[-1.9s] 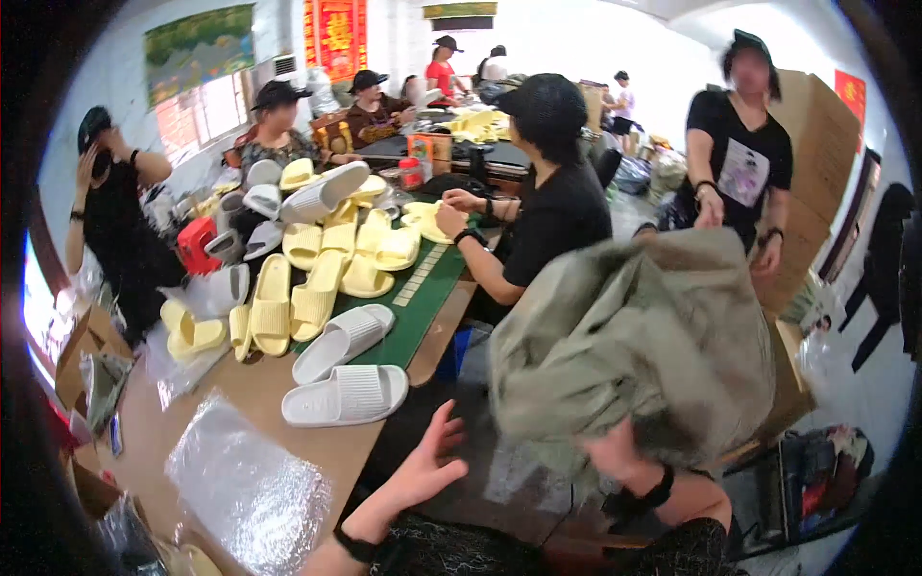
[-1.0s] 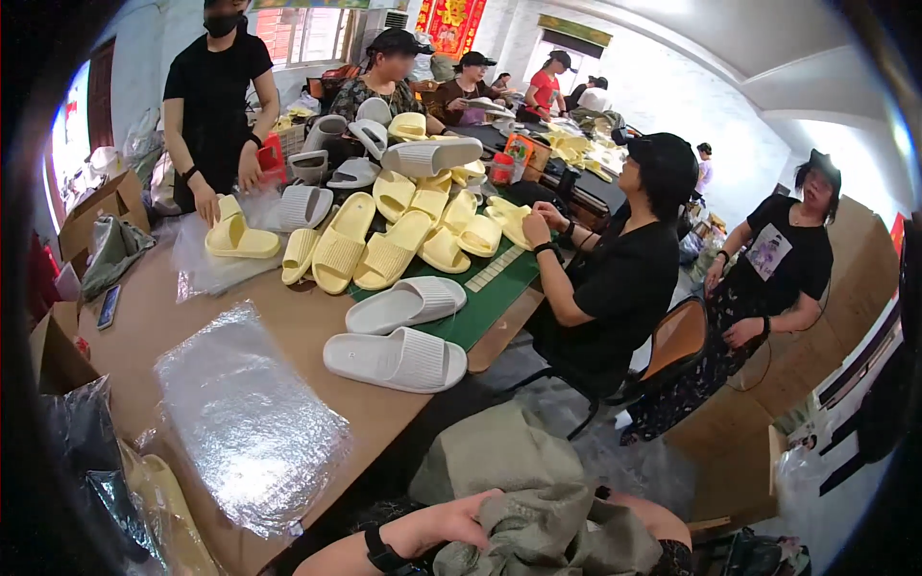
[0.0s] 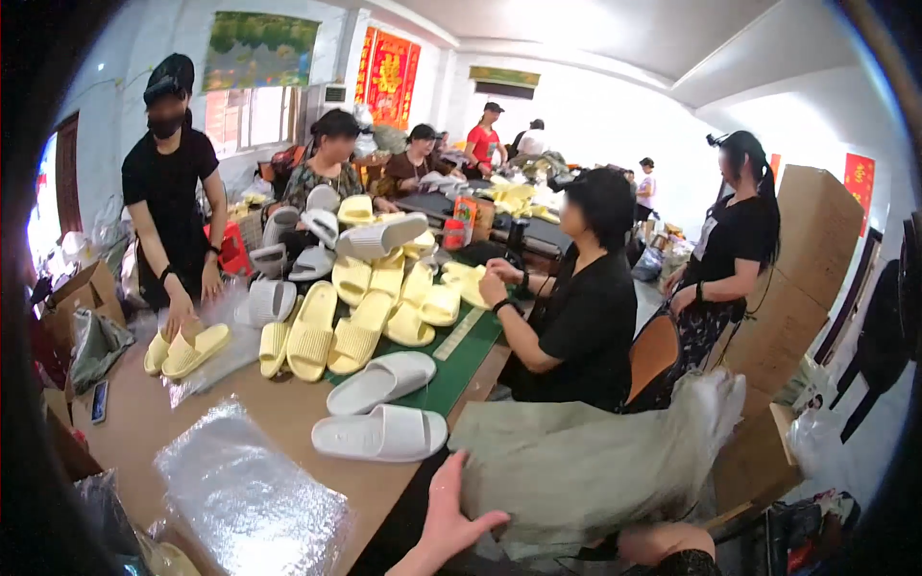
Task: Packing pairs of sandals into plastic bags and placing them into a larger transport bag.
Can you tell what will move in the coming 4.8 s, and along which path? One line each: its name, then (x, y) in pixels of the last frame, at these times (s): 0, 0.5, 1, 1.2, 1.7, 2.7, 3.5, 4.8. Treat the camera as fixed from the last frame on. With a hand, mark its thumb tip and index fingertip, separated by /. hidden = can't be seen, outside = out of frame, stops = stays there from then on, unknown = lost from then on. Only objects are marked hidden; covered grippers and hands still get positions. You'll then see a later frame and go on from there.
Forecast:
green woven sack: (591, 468) (589, 476) (528, 479) (536, 520) (528, 511) (470, 516) (469, 513) (463, 490)
left hand: (509, 514)/(465, 456) (503, 504)/(494, 476) (464, 511)/(458, 485) (414, 495)/(461, 500) (418, 498)/(425, 471) (412, 472)/(420, 448) (409, 449)/(418, 438) (467, 573)/(475, 553)
right hand: (559, 481)/(555, 460) outside (579, 439)/(570, 410) (579, 515)/(555, 516) (608, 540)/(611, 525) (463, 405)/(457, 400) (482, 396)/(469, 391) (651, 554)/outside

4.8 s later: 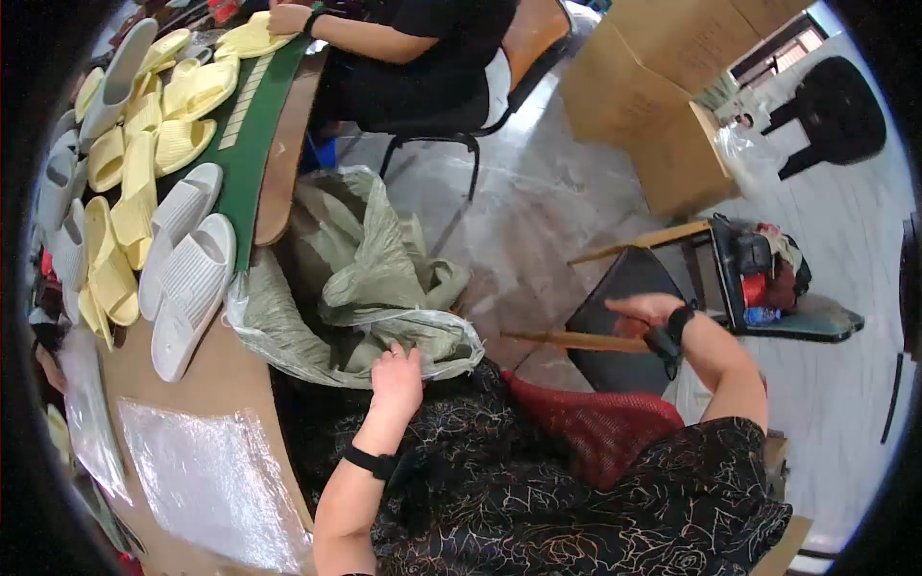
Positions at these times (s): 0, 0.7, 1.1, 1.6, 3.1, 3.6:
green woven sack: (353, 288) (354, 288) (361, 281) (366, 280) (349, 306) (334, 296)
black chair with wooden armrests: (627, 317) (627, 317) (627, 317) (631, 323) (517, 345) (517, 345)
left hand: (418, 382)/(411, 354) (414, 391)/(403, 359) (443, 383)/(429, 348) (595, 353)/(610, 324) (402, 388)/(408, 373) (404, 369)/(394, 352)
right hand: (613, 296)/(620, 326) (535, 283)/(554, 312) (625, 216)/(619, 238) (684, 225)/(686, 221) (392, 266)/(361, 250) unknown

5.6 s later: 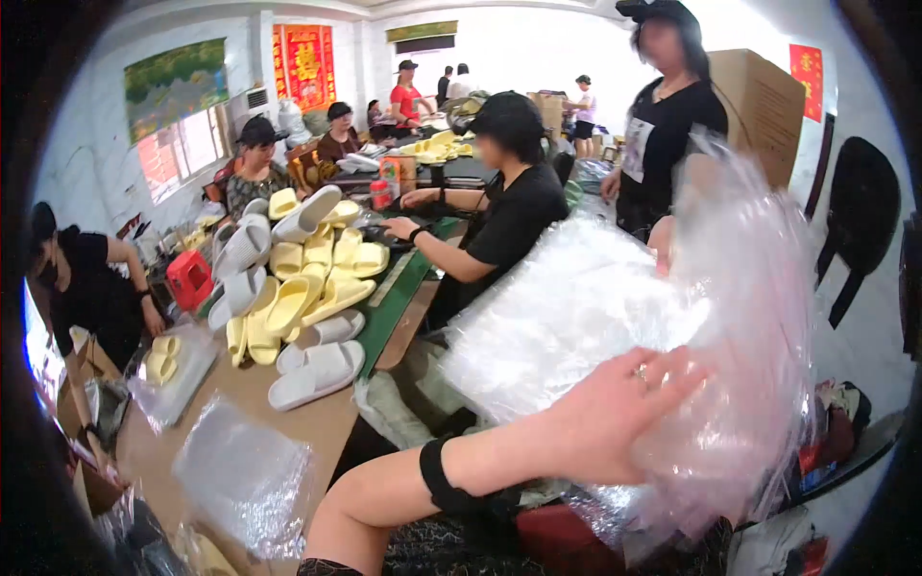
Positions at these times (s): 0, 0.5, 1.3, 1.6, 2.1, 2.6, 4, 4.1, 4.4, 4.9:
stack of clear plastic bags with pink strips: (634, 338) (383, 368) (251, 470) (271, 476) (286, 481) (275, 487) (269, 492) (267, 489) (269, 492) (270, 502)
bagged pair of black sandals: (132, 536) (132, 536) (132, 536) (132, 536) (132, 536) (132, 536) (87, 464) (80, 452) (66, 415) (138, 416)
left hand: (644, 472)/(702, 364) (436, 509)/(465, 460) (212, 528)/(225, 506) (230, 535)/(246, 518) (244, 540)/(254, 515) (230, 518)/(201, 476) unknown
right hand: (672, 245)/(641, 248) (320, 308)/(315, 323) (288, 382)/(287, 393) (309, 387)/(309, 395) (312, 391)/(313, 398) (316, 436)/(312, 410) (273, 464)/(262, 445) (271, 463)/(263, 444) (255, 472)/(257, 452) (241, 470)/(251, 446)

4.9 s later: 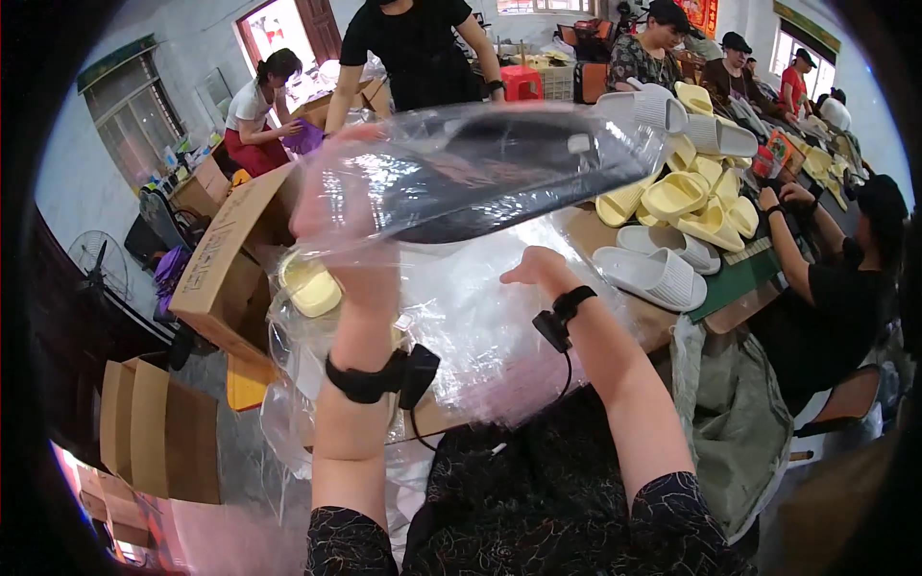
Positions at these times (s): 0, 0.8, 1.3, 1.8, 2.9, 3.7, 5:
green woven sack: (728, 418) (728, 418) (728, 418) (728, 418) (728, 418) (728, 418) (678, 436)
stack of clear plastic bags with pink strips: (483, 317) (514, 313) stops
bagged pair of black sandals: (497, 173) (409, 160) (511, 281) stops
bunch of bagged yellow and grey sandals: (310, 310) (310, 310) (310, 310) (310, 310) (308, 342) (770, 365) (673, 394)
left hand: (369, 158)/(371, 136) (333, 191)/(318, 175) (481, 327)/(489, 302) (277, 400)/(278, 401) (293, 471)/(288, 442) (762, 316)/(752, 332) (664, 420)/(649, 401)
right hand: (506, 283)/(531, 270) (521, 313)/(503, 260) (566, 330)/(571, 314) (334, 278)/(363, 213) (340, 417)/(339, 354) (781, 389)/(781, 360) (697, 443)/(711, 447)

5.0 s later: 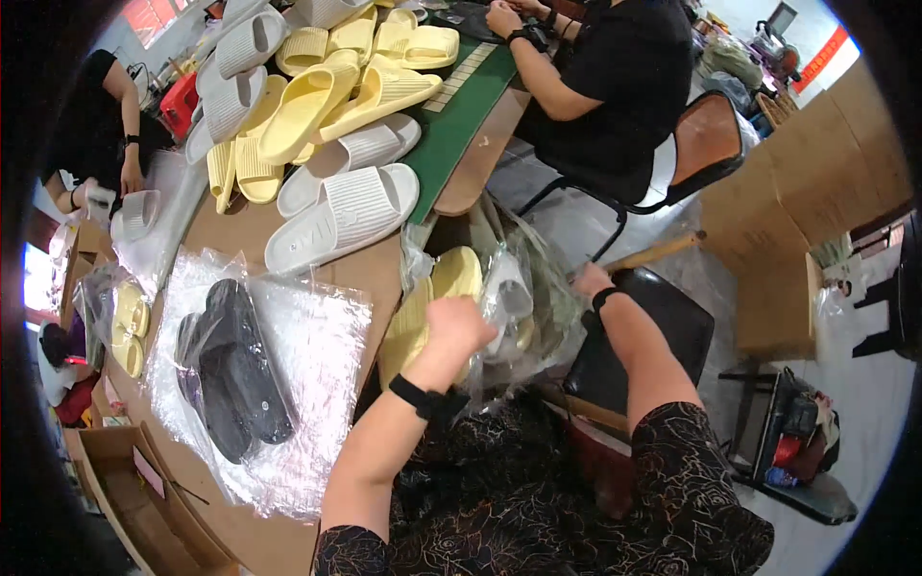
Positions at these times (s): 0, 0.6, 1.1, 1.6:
green woven sack: (526, 295) (503, 298) (542, 200) (481, 356)
bunch of bagged yellow and grey sandals: (464, 310) (449, 311) (507, 244) hidden
left hand: (480, 336)/(451, 327) (477, 335)/(451, 324) (530, 308)/(504, 267) (326, 285)/(328, 245)
right hand: (550, 286)/(568, 275) (526, 325)/(525, 318) (679, 112)/(659, 106) (681, 35)/(666, 27)

